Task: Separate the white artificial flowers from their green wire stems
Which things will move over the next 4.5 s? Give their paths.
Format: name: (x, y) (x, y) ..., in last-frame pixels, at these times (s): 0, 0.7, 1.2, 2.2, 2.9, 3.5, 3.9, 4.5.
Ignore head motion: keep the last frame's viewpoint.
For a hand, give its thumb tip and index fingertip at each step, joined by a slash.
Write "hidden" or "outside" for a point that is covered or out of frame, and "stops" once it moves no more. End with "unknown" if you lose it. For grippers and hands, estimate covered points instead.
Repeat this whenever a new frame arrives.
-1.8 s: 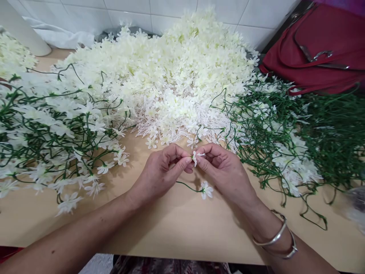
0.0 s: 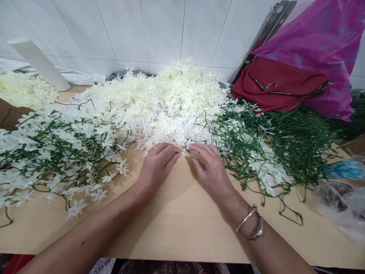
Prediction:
small white flower: (186, 151) (186, 151) (187, 152) (176, 146) (176, 149) (185, 155) stops
left hand: (178, 153)/(180, 153) (178, 158)/(179, 156) (182, 155)/(187, 152) (180, 147)/(179, 146) (184, 151)/(184, 149) (189, 158)/(189, 158) stops
right hand: (193, 155)/(189, 148) (196, 158)/(192, 161) (197, 156)/(191, 158) (206, 150)/(201, 149) (202, 153)/(201, 153) (193, 159)/(190, 162) (192, 158)/(190, 161) (191, 159)/(189, 160)

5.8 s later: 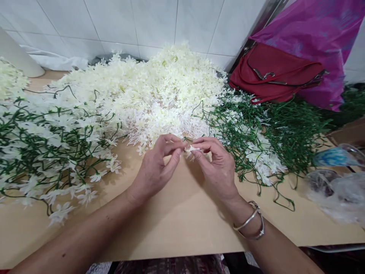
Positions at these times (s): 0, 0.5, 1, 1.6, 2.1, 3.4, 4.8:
small white flower: (190, 151) (189, 154) (192, 151) (192, 150) (213, 138) (194, 152) (184, 160)
short green wire stem: hidden hidden hidden (189, 139) (189, 139) (180, 175) (171, 176)
left hand: (179, 151)/(182, 143) (175, 153)/(177, 149) (170, 148)/(171, 150) (174, 144)/(172, 145) (173, 147)/(177, 142) (182, 162)/(177, 161) (177, 158)/(177, 162)
right hand: (194, 149)/(192, 149) (191, 154)/(189, 155) (194, 150)/(191, 150) (192, 150)/(190, 151) (213, 138)/(213, 140) (193, 151)/(193, 152) (183, 160)/(183, 161)

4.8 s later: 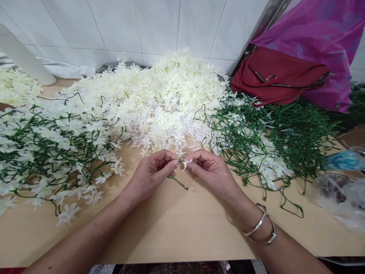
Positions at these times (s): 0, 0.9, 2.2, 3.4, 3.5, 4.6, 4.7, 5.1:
small white flower: (186, 163) (185, 167) (184, 168) (178, 153) (178, 153) hidden hidden hidden
short green wire stem: (174, 179) (176, 185) (176, 184) (175, 173) (175, 173) (179, 164) (176, 166) (177, 156)
left hand: (180, 161)/(179, 165) (181, 167)/(180, 171) (181, 167)/(180, 172) (176, 155)/(174, 158) (176, 155)/(175, 158) (170, 158)/(169, 151) (178, 166)/(183, 159) (172, 158)/(179, 154)
right hand: (185, 163)/(186, 164) (185, 167)/(187, 169) (183, 167)/(186, 171) (187, 160)/(179, 154) (187, 161)/(177, 155) (186, 163)/(183, 165) (187, 163)/(183, 166) (204, 147)/(200, 147)

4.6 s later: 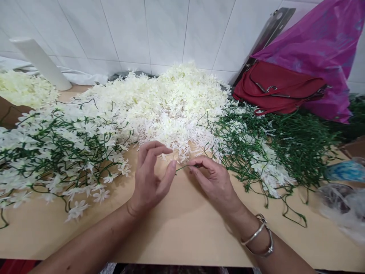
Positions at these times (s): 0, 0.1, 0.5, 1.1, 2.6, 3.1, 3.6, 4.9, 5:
short green wire stem: (182, 167) (180, 169) (181, 160) (176, 160) (178, 163) (189, 167) (189, 167) hidden hidden
small white flower: hidden hidden hidden hidden hidden hidden (174, 148) (183, 156) (184, 157)
left hand: (174, 161)/(174, 154) (182, 169)/(186, 162) (176, 161)/(183, 158) (175, 160)/(177, 162) (178, 156)/(178, 160) (181, 160)/(185, 157) (174, 149)/(175, 148) (180, 157)/(180, 150) (181, 157)/(178, 145)
right hand: (189, 167)/(186, 168) (190, 167)/(186, 169) (207, 152)/(203, 152) (196, 147)/(193, 150) (194, 147)/(195, 145) (194, 147)/(193, 146) (192, 149)/(194, 148) (185, 156)/(184, 150) (187, 155)/(184, 153)

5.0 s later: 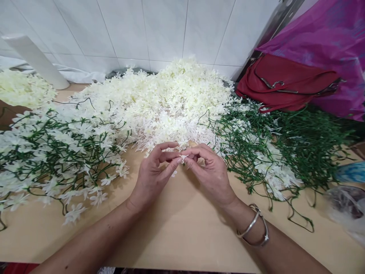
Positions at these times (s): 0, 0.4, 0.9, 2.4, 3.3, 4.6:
short green wire stem: hidden hidden (191, 168) (182, 153) (182, 159) (181, 159)
small white flower: (183, 158) (203, 142) (198, 147) (195, 148) (187, 159) (185, 156)
left hand: (180, 159)/(177, 146) (182, 163)/(185, 162) (189, 168)/(195, 170) (181, 160)/(181, 155) (182, 159)/(183, 160) (181, 156)/(180, 161)
right hand: (186, 156)/(183, 154) (204, 142)/(206, 144) (199, 145)/(200, 147) (196, 145)/(199, 146) (185, 158)/(188, 159) (181, 155)/(183, 154)

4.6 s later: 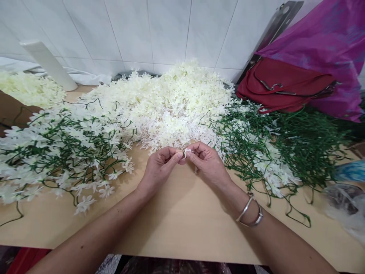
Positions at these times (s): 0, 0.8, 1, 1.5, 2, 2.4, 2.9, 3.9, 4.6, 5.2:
left hand: (184, 152)/(183, 157) (184, 154)/(184, 160) (183, 154)/(183, 161) (110, 117)/(105, 102) (152, 153)/(156, 143) (167, 157)/(170, 156) (162, 155)/(162, 157) (184, 141)/(188, 142) (188, 140)/(192, 139) (191, 141)/(189, 143)
right hand: (183, 151)/(186, 151) (184, 154)/(187, 155) (183, 155)/(186, 155) (202, 140)/(201, 141) (189, 153)/(189, 155) (185, 153)/(185, 156) (196, 143)/(193, 142) (202, 141)/(200, 142) stops

